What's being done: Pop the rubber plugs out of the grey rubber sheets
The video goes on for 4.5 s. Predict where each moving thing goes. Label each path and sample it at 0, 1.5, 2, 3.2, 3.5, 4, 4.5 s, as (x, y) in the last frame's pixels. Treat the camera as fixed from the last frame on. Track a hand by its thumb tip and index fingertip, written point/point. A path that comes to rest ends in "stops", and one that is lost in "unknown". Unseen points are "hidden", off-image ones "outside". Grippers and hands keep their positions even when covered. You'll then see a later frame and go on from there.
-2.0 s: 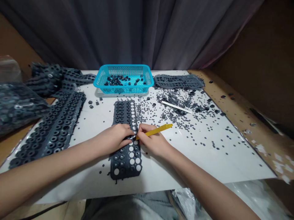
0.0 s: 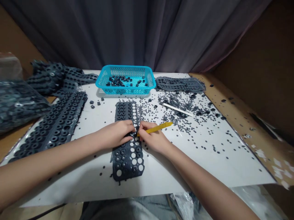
yellow pick tool: (156, 128) (156, 123) (153, 122) (155, 124) (161, 122) (160, 123) (156, 124)
left hand: (132, 136)/(134, 134) (129, 127)/(131, 126) (132, 129)/(130, 131) (129, 120)/(129, 120) (131, 119)/(133, 119) (129, 116)/(134, 118) (123, 69)/(124, 75)
right hand: (141, 131)/(144, 135) (140, 125)/(141, 129) (140, 125)/(143, 130) (140, 125)/(142, 130) (145, 122)/(144, 125) (143, 123)/(143, 125) (137, 122)/(138, 120)

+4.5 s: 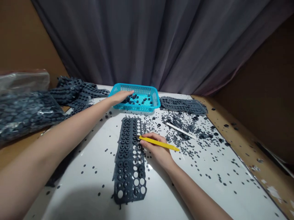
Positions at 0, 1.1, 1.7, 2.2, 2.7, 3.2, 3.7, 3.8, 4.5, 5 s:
yellow pick tool: (159, 144) (159, 142) (159, 141) (159, 141) (161, 139) (158, 138) (158, 134) (157, 134) (157, 137) (157, 137)
left hand: (132, 89)/(133, 93) (133, 142)/(133, 144) (134, 139)/(134, 142) (134, 135)/(135, 138) (134, 127)/(137, 124) (133, 121)/(134, 128) (126, 120)/(132, 121) (127, 121)/(131, 121) (135, 136)/(134, 140) (136, 133)/(135, 136)
right hand: (141, 140)/(143, 138) (143, 142)/(147, 143) (143, 142)/(147, 143) (143, 142)/(146, 143) (143, 137)/(147, 139) (142, 137)/(146, 138) stops

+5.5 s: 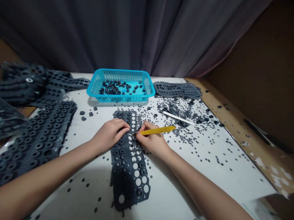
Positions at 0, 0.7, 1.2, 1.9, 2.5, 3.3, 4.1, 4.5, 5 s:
yellow pick tool: (156, 131) (157, 131) (157, 131) (152, 124) (153, 125) stops
left hand: (129, 129)/(129, 131) (129, 129)/(130, 130) (127, 135)/(129, 132) (129, 131)/(130, 130) (130, 127)/(129, 129) (131, 130)/(128, 132) (128, 128)/(128, 130) (127, 126)/(129, 128) (126, 122)/(127, 124)

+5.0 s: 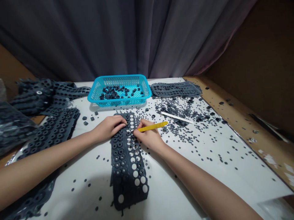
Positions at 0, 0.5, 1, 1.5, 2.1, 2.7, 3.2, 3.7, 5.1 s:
yellow pick tool: (151, 127) (153, 126) (159, 129) (162, 136) (161, 134) (148, 116) (145, 117) (146, 119) (145, 120)
handful of dark rubber plugs: hidden (124, 124) (125, 126) (130, 120) (136, 112) hidden hidden hidden hidden
left hand: (125, 124)/(126, 126) (128, 122)/(130, 121) (127, 123)/(131, 128) (141, 114)/(142, 116) (135, 103)/(142, 111) (124, 106)/(127, 104) (126, 129)/(130, 127) (127, 128)/(127, 129) (126, 117)/(126, 120)
right hand: (137, 131)/(140, 131) (137, 130)/(140, 130) (140, 121)/(140, 121) (153, 117)/(146, 117) (153, 116)/(147, 117) (138, 116)/(136, 123) (137, 118)/(136, 125) (138, 119)/(137, 125) (137, 119)/(138, 126)

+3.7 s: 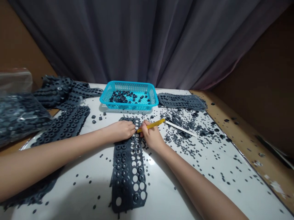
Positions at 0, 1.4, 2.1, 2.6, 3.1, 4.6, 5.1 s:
yellow pick tool: (151, 125) (150, 127) (152, 126) (155, 121) (148, 122) (150, 124) (151, 123)
dark rubber plug: hidden (130, 122) (133, 116) hidden hidden hidden hidden
left hand: (132, 131)/(131, 133) (133, 121)/(132, 124) (133, 110)/(134, 125) (130, 107)/(131, 102) (132, 129)/(135, 127) (133, 114)/(132, 115) (129, 108)/(131, 118)

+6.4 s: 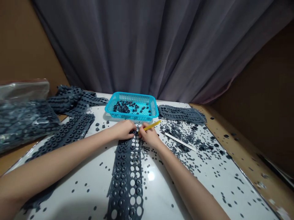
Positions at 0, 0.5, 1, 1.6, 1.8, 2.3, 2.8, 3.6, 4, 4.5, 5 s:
left hand: (132, 134)/(134, 133) (134, 133)/(135, 132) (135, 132)/(133, 134) (135, 130)/(135, 133) (135, 130)/(135, 133) (135, 127)/(135, 130) (136, 123)/(136, 125) (130, 123)/(132, 122) (135, 127)/(135, 127) (135, 129)/(137, 127) (135, 128)/(134, 129)

